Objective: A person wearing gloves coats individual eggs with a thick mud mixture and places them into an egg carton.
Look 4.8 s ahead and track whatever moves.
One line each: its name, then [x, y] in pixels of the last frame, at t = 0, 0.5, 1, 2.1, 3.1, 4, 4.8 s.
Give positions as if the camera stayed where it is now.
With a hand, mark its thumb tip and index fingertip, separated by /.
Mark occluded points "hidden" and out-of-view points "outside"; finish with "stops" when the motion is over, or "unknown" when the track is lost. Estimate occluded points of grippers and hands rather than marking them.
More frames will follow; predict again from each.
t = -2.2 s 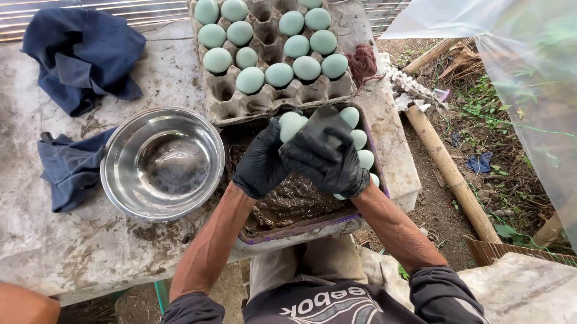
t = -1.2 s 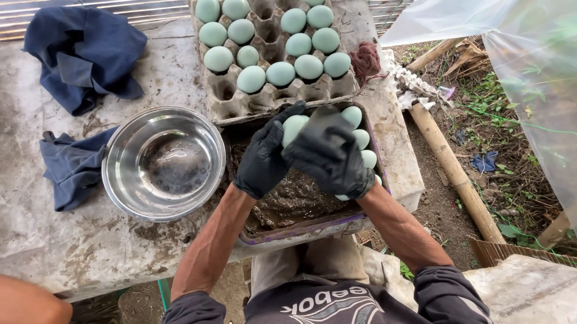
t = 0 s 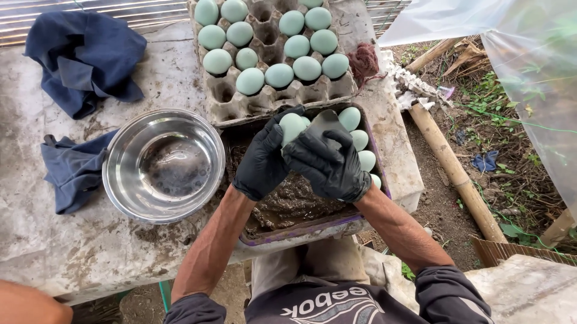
dark gray scouring pad: [317, 133] [329, 123] [328, 118] [315, 129] [332, 116] [320, 130] [316, 133]
left hand: [283, 125]/[297, 107] [281, 126]/[295, 110] [280, 124]/[295, 107] [280, 127]/[286, 102] [290, 132]/[295, 105] [292, 132]/[300, 106] [278, 126]/[282, 105]
right hand: [309, 171]/[294, 147] [305, 158]/[290, 147] [318, 160]/[298, 145] [316, 147]/[297, 132] [322, 145]/[301, 135] [314, 155]/[297, 126] [315, 163]/[296, 130]

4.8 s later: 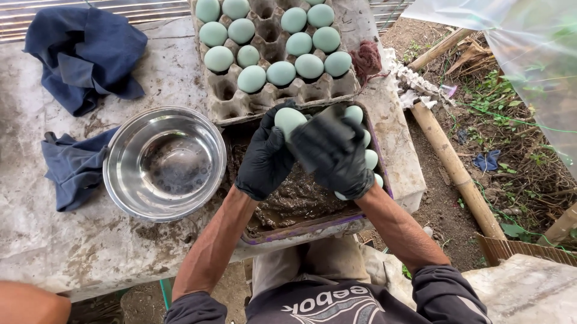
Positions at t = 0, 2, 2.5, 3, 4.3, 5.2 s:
pale blue-green egg: [290, 124] [290, 128] [291, 127] [296, 131] [297, 134] [292, 127]
dark gray scouring pad: [318, 134] [308, 143] [327, 130] [328, 129] [309, 141] [316, 138]
left hand: [280, 127]/[284, 105] [285, 134]/[290, 104] [279, 131]/[286, 100] [289, 134]/[294, 102] [291, 134]/[297, 108] [285, 131]/[288, 104]

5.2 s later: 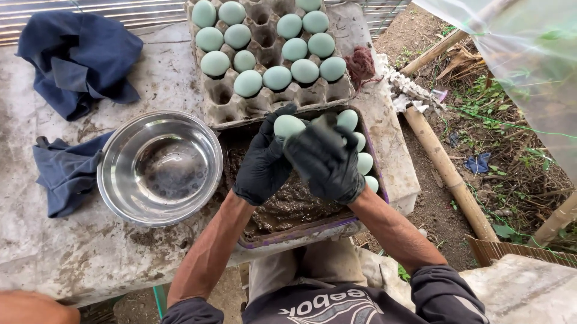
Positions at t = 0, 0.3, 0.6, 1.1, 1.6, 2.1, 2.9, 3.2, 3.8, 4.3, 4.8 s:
pale blue-green egg: [289, 130] [291, 132] [295, 134] [293, 134] [286, 129] [293, 133] [303, 143] [305, 146] [287, 130] [292, 134] [292, 134]
dark gray scouring pad: [314, 140] [320, 138] [324, 134] [312, 140] [313, 140] [315, 139] [324, 131] [324, 131] [314, 139] [324, 132] [327, 129]
left hand: [283, 134]/[286, 107] [285, 135]/[289, 106] [288, 137]/[292, 105] [286, 137]/[291, 107] [276, 130]/[282, 104] [282, 133]/[289, 105] [297, 144]/[301, 121] [298, 145]/[302, 121] [278, 129]/[283, 106] [282, 135]/[288, 108] [276, 132]/[290, 109]

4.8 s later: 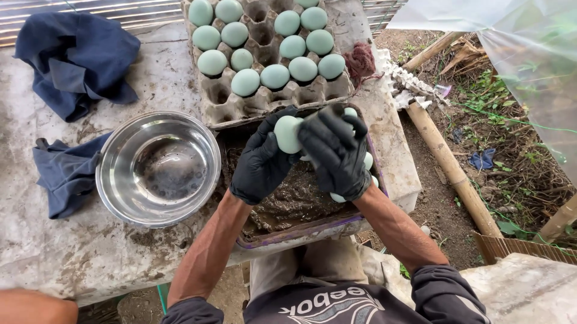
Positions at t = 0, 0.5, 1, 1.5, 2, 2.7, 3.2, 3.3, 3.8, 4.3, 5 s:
dark gray scouring pad: [325, 129] [316, 138] [311, 133] [319, 132] [309, 142] [309, 142] [314, 142] [304, 161] [323, 132] [315, 144] [320, 136]
left hand: [274, 132]/[287, 109] [282, 137]/[289, 109] [291, 142]/[295, 118] [280, 137]/[295, 111] [281, 137]/[297, 117] [288, 134]/[304, 117] [292, 126]/[306, 113] [293, 124]/[306, 116] [288, 128]/[303, 118] [293, 131]/[305, 113] [288, 131]/[300, 108]
right hand: [315, 162]/[300, 133] [305, 170]/[289, 150] [313, 163]/[297, 137] [313, 162]/[297, 142] [315, 172]/[294, 150] [307, 175]/[284, 162] [311, 173]/[290, 157] [307, 176]/[287, 160] [318, 176]/[302, 153] [318, 170]/[308, 140] [313, 156]/[303, 134]

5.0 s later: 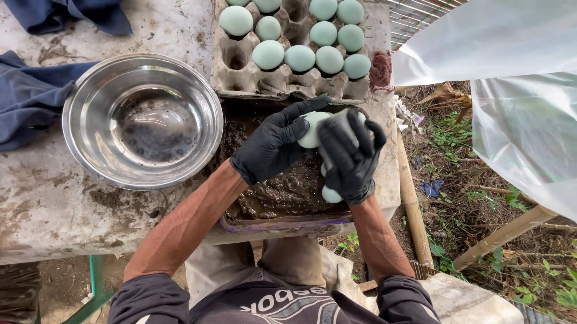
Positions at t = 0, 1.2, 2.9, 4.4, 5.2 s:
dark gray scouring pad: [338, 131] [324, 137] [327, 132] [320, 135] [338, 121]
right hand: [325, 151]/[321, 125] [346, 128]/[344, 158] [365, 123]/[372, 129] [341, 135]/[315, 130] [317, 161]/[311, 135]

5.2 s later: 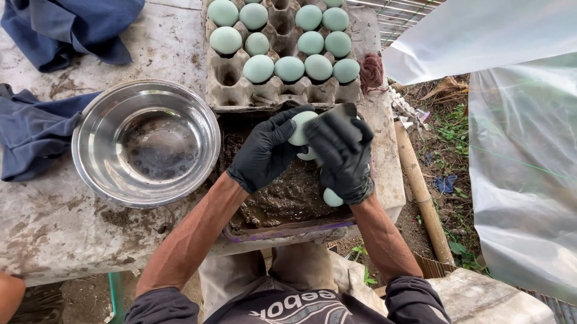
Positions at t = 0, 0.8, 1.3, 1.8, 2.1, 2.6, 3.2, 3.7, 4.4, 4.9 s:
dark gray scouring pad: [332, 126] [338, 124] [336, 130] [330, 139] [330, 139] [333, 136] [326, 141] [332, 136] [333, 130] [323, 138]
left hand: [296, 119]/[307, 106] [303, 124]/[309, 102] [297, 121]/[307, 106] [296, 122]/[311, 109] [293, 122]/[308, 111] [293, 123]/[308, 108] [299, 127]/[304, 108] [297, 126]/[306, 106] [300, 124]/[309, 106] [295, 126]/[309, 118]
right hand: [315, 167]/[307, 143] [337, 153]/[326, 119] [332, 156]/[321, 124] [327, 168]/[316, 130] [315, 174]/[300, 153] [326, 170]/[310, 146] [327, 159]/[311, 136] [325, 160]/[314, 136] [320, 163]/[304, 146] [321, 167]/[305, 145]

